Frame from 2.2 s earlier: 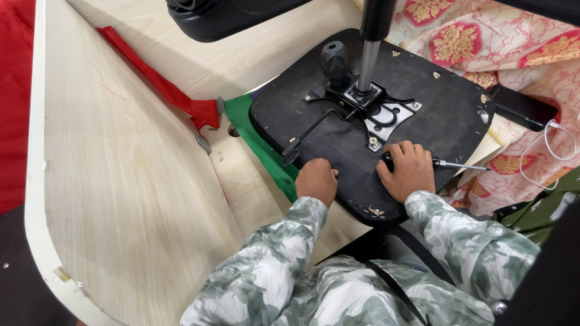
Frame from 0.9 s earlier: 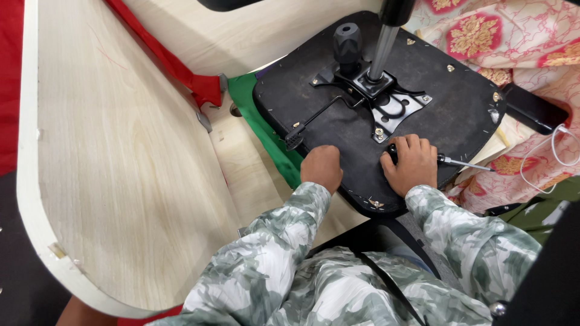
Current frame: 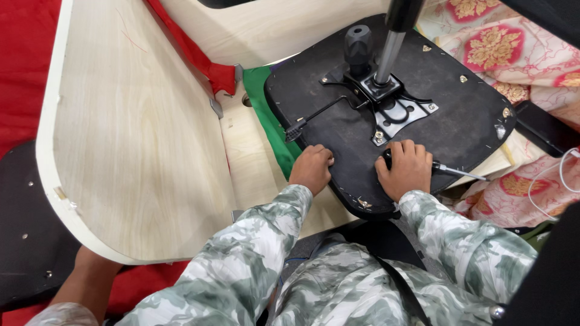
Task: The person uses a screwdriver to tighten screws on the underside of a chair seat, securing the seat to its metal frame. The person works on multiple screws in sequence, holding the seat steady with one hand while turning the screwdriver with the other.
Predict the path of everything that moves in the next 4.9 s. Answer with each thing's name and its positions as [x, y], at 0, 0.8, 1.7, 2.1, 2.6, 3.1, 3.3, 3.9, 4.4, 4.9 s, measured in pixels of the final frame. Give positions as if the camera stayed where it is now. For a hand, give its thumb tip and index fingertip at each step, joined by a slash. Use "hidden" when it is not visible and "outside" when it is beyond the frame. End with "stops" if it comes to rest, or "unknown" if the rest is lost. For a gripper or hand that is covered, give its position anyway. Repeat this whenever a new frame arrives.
black-handled screwdriver: [436, 167] [437, 159] [360, 125] [345, 126] [332, 124] [348, 129] [337, 129] [327, 134] [337, 135] [326, 143]
right hand: [381, 159]/[390, 150] [383, 162]/[389, 150] [360, 86]/[367, 85] [348, 98]/[352, 95] [344, 88]/[323, 95] [343, 100]/[349, 110] [337, 83]/[338, 111] [322, 112]/[327, 115] [329, 98]/[329, 119] [316, 125]/[315, 131]

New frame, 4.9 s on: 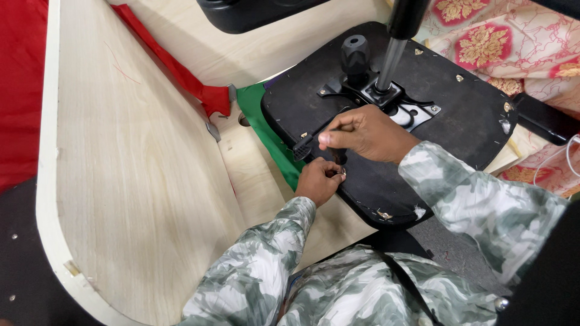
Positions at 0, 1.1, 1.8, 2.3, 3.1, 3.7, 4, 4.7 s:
black-handled screwdriver: [339, 154] [342, 145] [342, 145] [358, 143] [338, 152] [344, 139] [345, 146] [321, 142]
right hand: [329, 137]/[326, 143] [327, 122]/[342, 128] [337, 108]/[330, 124] [356, 107]/[351, 117] [316, 134]/[336, 136] [346, 93]/[332, 108] [332, 123]/[348, 123] [313, 121]/[305, 132]

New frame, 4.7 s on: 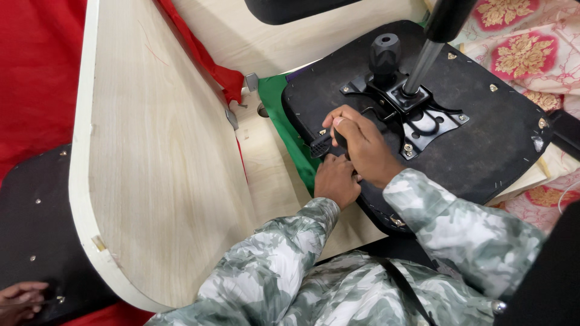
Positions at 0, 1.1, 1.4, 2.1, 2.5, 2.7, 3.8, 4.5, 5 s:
black-handled screwdriver: [343, 141] [362, 148] [374, 146] [361, 146] [368, 148] [360, 141] [369, 148] [365, 140] [377, 142]
left hand: [359, 178]/[358, 172] [360, 177]/[354, 173] [358, 177]/[356, 173] [359, 176]/[354, 172] [357, 176]/[357, 173] [358, 178]/[356, 176] [364, 180]/[354, 175] [359, 173]/[357, 170] [361, 175]/[354, 151]
right hand: [336, 118]/[326, 129] [361, 115]/[350, 131] [368, 111]/[369, 126] [347, 124]/[349, 133] [353, 116]/[349, 130] [361, 104]/[348, 126] [362, 118]/[357, 130] [362, 101]/[353, 117] [372, 104]/[370, 116]

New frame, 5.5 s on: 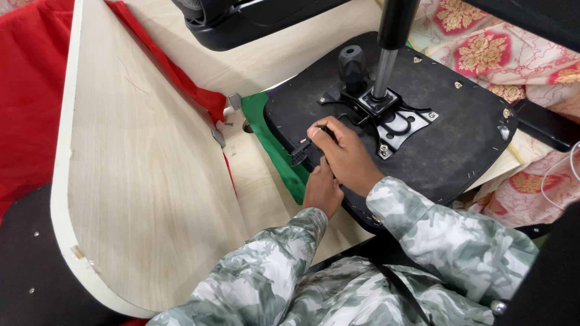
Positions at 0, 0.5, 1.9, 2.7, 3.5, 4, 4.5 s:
black-handled screwdriver: [330, 141] [350, 146] [342, 146] [338, 148] [343, 141] [344, 145] [336, 147]
right hand: [313, 132]/[312, 136] [344, 110]/[340, 119] [340, 110]/[330, 125] [334, 110]/[321, 126] [338, 91]/[331, 117] [328, 117]/[337, 123] [334, 112]/[324, 130]

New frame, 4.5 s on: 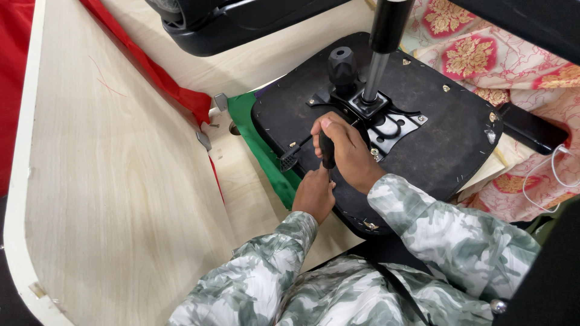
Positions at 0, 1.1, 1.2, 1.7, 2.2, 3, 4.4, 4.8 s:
black-handled screwdriver: [328, 155] [331, 161] [337, 162] [327, 159] [331, 158] [421, 173] [432, 168] [396, 143]
left hand: [332, 185]/[329, 170] [329, 184]/[327, 170] [330, 185]/[329, 171] [332, 185]/[328, 168] [330, 188]/[330, 172] [334, 186]/[330, 187] [377, 167]/[376, 166] [367, 160]/[367, 156]
right hand: [326, 120]/[315, 137] [320, 134]/[326, 142] [322, 137]/[331, 142] [326, 119]/[314, 132] [317, 124]/[316, 135] [372, 180]/[378, 173] [380, 181]/[385, 169] [391, 151]/[395, 139]

